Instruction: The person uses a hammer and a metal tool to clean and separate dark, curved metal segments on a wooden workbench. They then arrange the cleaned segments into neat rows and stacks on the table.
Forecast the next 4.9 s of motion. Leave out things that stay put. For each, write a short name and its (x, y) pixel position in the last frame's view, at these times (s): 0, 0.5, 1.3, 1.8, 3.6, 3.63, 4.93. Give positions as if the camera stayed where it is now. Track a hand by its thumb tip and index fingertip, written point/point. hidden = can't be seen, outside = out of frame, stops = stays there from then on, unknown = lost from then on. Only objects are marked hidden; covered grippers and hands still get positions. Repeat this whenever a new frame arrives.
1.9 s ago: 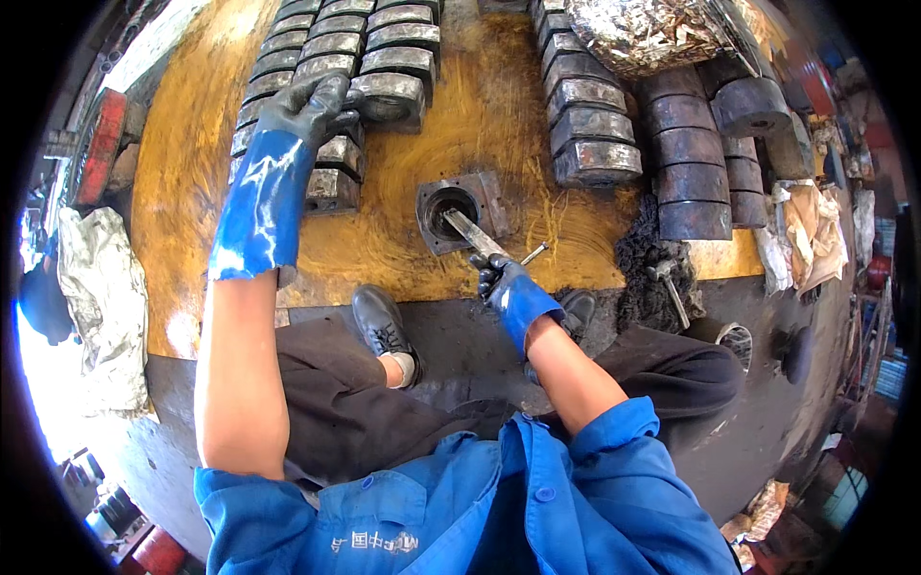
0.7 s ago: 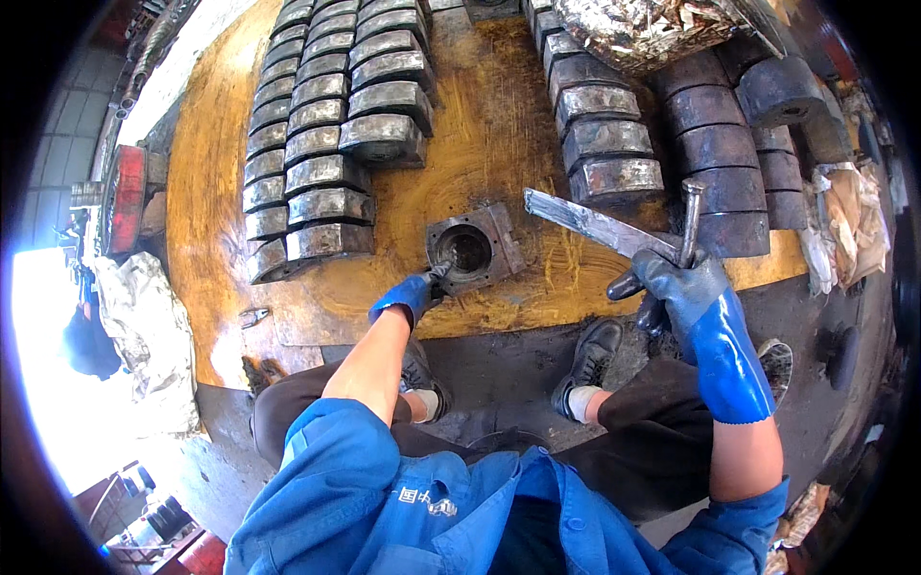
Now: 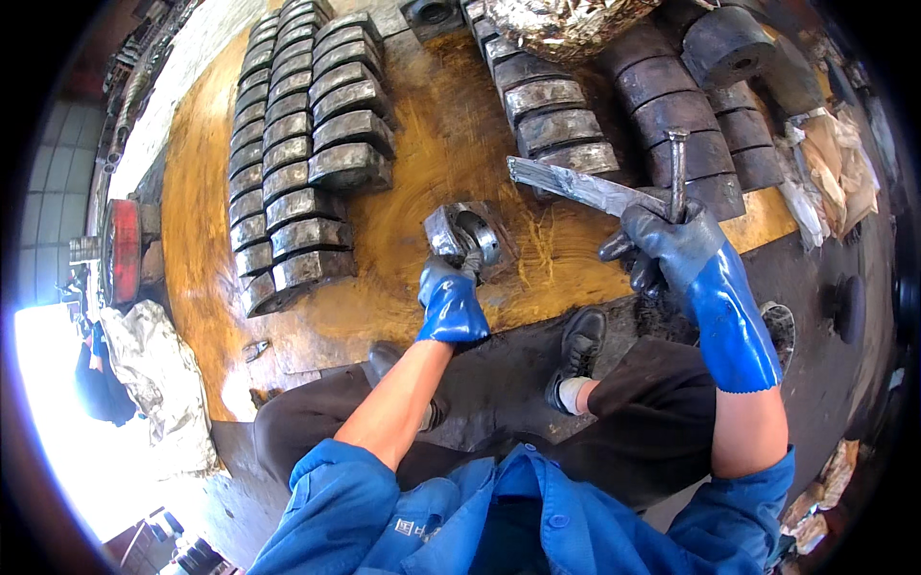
curved metal block with round bore: (466, 237) (481, 220) (383, 208) (350, 208) (357, 195) stops
flat metal scraper bar: (590, 190) (599, 178) (582, 173) (560, 178) (575, 193) (573, 195) (756, 194)
long steel bolt: (678, 177) (704, 178) (658, 179) (634, 175) (655, 201) (653, 203) (820, 274)
left hand: (481, 253)/(455, 264) (515, 235)/(470, 221) (380, 171)/(375, 174) (343, 217)/(315, 221) (372, 213)/(377, 199) (373, 213)/(376, 197) (249, 268)/(238, 241)
right hand: (627, 212)/(619, 217) (649, 205)/(637, 209) (625, 211)/(615, 206) (607, 207)/(593, 200) (622, 229)/(613, 214) (624, 227)/(613, 216) (793, 259)/(773, 260)

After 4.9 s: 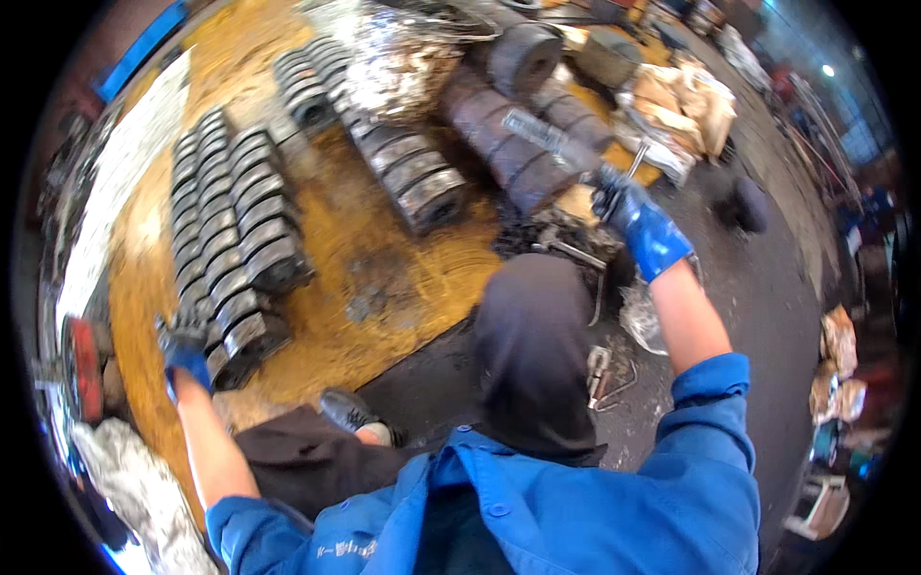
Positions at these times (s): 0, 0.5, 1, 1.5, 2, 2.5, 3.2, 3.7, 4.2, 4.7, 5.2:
flat metal scraper bar: (550, 141) (583, 294) (646, 305) (683, 332) (647, 339) (583, 298) (508, 243) (535, 289) (520, 249) (541, 293) (562, 294)
long steel bolt: (635, 161) (624, 325) (677, 345) (706, 369) (673, 367) (619, 332) (502, 291) (532, 338) (553, 276) (575, 323) (580, 329)
rectangular steel trowel: (599, 377) (599, 377) (599, 377) (599, 377) (599, 377) (599, 377) (599, 377) (599, 377) (599, 377) (599, 377) (609, 355)
left hand: (204, 335)/(192, 315) (169, 366)/(171, 351) (178, 356)/(177, 339) (194, 349)/(189, 331) (191, 356)/(188, 339) (204, 367)/(196, 354) (152, 343)/(170, 341) (168, 321)/(184, 326) (173, 322)/(188, 329) (176, 306)/(194, 306) (171, 303)/(189, 304)
right hand: (603, 165)/(590, 177) (605, 322)/(597, 323) (657, 340)/(644, 340) (678, 367)/(676, 349) (649, 367)/(644, 361) (597, 330)/(590, 328) (517, 283)/(514, 270) (542, 319)/(547, 313) (527, 271)/(519, 274) (550, 315)/(545, 320) (586, 339)/(591, 348)

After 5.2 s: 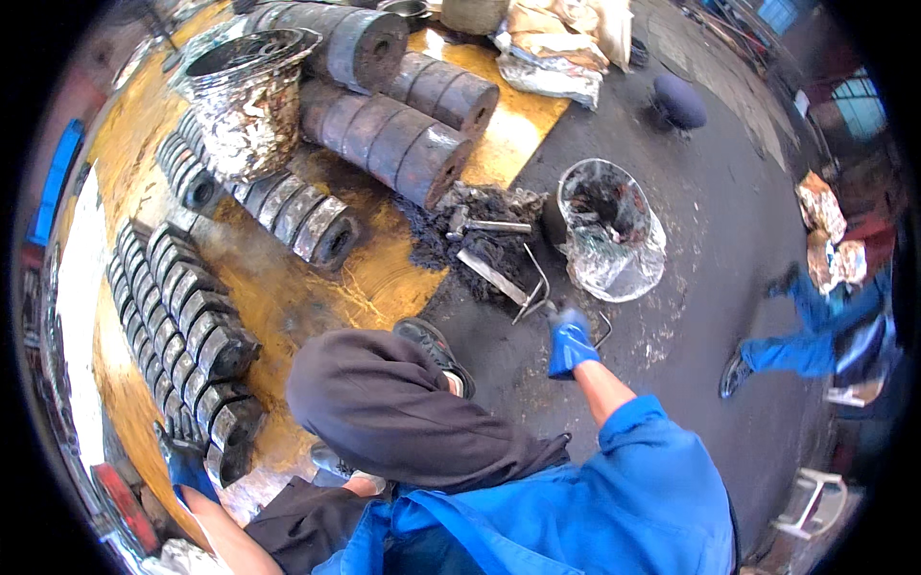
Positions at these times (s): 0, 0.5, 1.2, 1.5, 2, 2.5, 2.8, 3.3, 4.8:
rectangular steel trowel: (566, 328) (577, 351) (576, 288) (454, 301) (293, 315) (262, 358) (255, 362) (257, 355) (297, 377)
left hand: (153, 423)/(169, 415) (161, 399)/(172, 383) (141, 401)/(147, 374) (142, 440)/(143, 412) (142, 445)/(142, 419) (145, 423)/(147, 400) (150, 430)/(147, 405) (145, 436)/(144, 414) (130, 494)/(129, 462)
right hand: (545, 310)/(554, 316) (575, 364)/(577, 356) (509, 278)/(511, 271) (344, 289)/(343, 283) (303, 300)/(299, 292) (275, 320)/(275, 317) (275, 320)/(279, 316) (267, 335)/(270, 328) (308, 371)/(311, 377)

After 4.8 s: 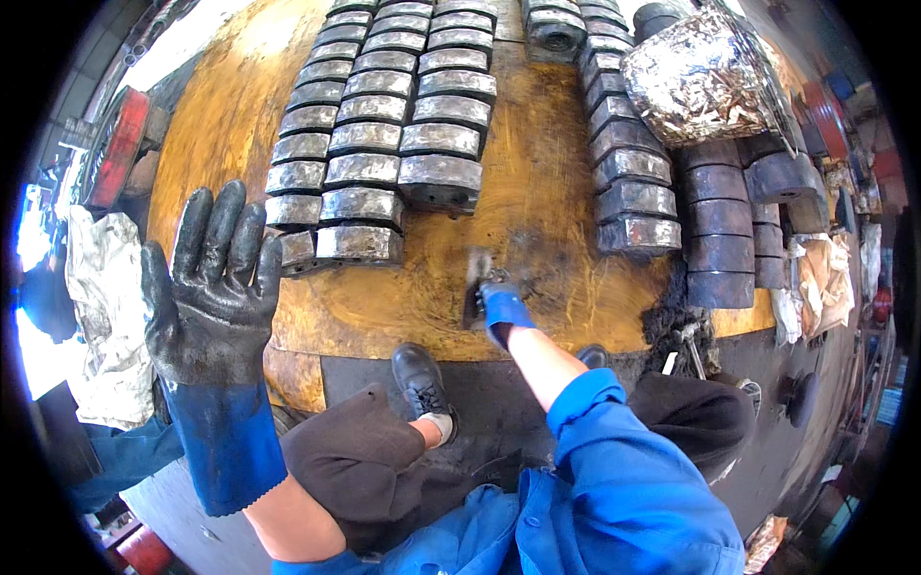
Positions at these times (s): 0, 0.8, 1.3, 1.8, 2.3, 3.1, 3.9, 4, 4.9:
rectangular steel trowel: (476, 287) (497, 256) (494, 256) (434, 254) (505, 264) (581, 286) (570, 276) (561, 280) (537, 236)
left hand: (138, 273)/(195, 210) (161, 250)/(225, 191) (158, 247)/(226, 188) (155, 259)/(220, 195) (172, 239)/(241, 181) (194, 219)/(268, 164) (178, 232)/(249, 174) (178, 233)/(250, 175) (179, 220)/(248, 170)
right hand: (479, 287)/(474, 292) (505, 252)/(495, 257) (495, 254)/(489, 258) (440, 247)/(434, 247) (509, 259)/(502, 265) (564, 297)/(567, 298) (560, 318)/(561, 322) (564, 306)/(564, 310) (541, 242)/(538, 238)

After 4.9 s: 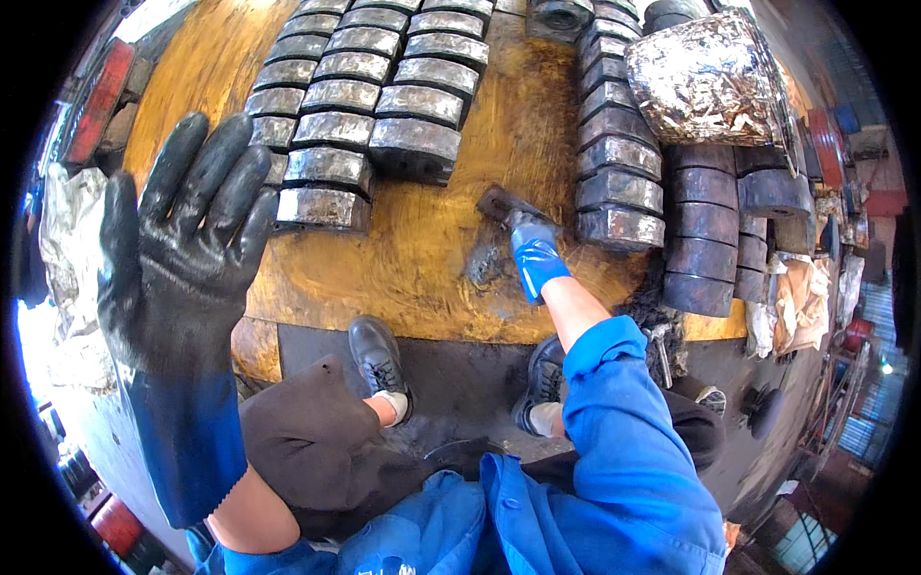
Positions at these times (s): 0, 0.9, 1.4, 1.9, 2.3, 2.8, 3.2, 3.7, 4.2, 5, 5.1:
rectangular steel trowel: (515, 214) (554, 241) (581, 250) (529, 259) (457, 291) (509, 322) (535, 269) (567, 242) (552, 258) (503, 306) (499, 319)
left hand: (115, 178)/(197, 120) (194, 161)/(254, 114) (221, 153)/(276, 104) (162, 161)/(220, 106) (202, 107)/(271, 69) (227, 68)/(303, 43) (223, 79)/(305, 59) (161, 126)/(270, 92) (78, 140)/(240, 91) (156, 73)/(292, 34) (148, 81)/(281, 37)
right hand: (519, 222)/(516, 216) (555, 262)/(557, 253) (554, 265)/(558, 248) (501, 276)/(505, 264) (449, 302)/(447, 296) (514, 333)/(507, 329) (523, 286)/(524, 275) (539, 249)/(542, 242) (531, 274)/(532, 266) (496, 298)/(494, 304) (488, 307)/(485, 316)

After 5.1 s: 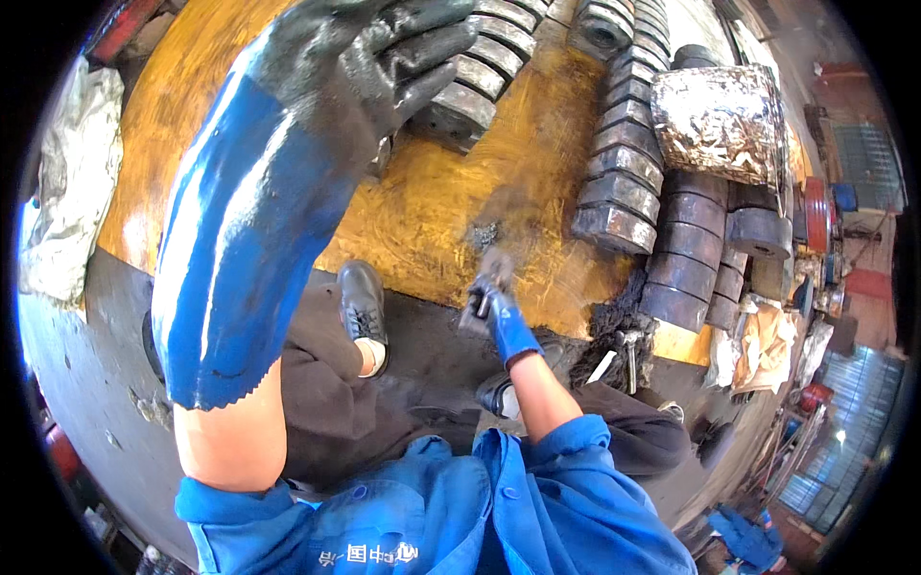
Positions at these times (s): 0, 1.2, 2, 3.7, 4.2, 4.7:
rectangular steel trowel: (486, 292) (692, 216) (666, 463) (413, 256) (584, 231) (704, 434)
left hand: outside outside/(453, 0) outside/(384, 11) outside/(430, 13) outside/(486, 2) (423, 2)/(457, 13)
right hand: (479, 278)/(473, 287) (711, 204)/(694, 201) (676, 459)/(665, 461) (407, 246)/(408, 253) (588, 236)/(580, 241) (688, 442)/(690, 442)

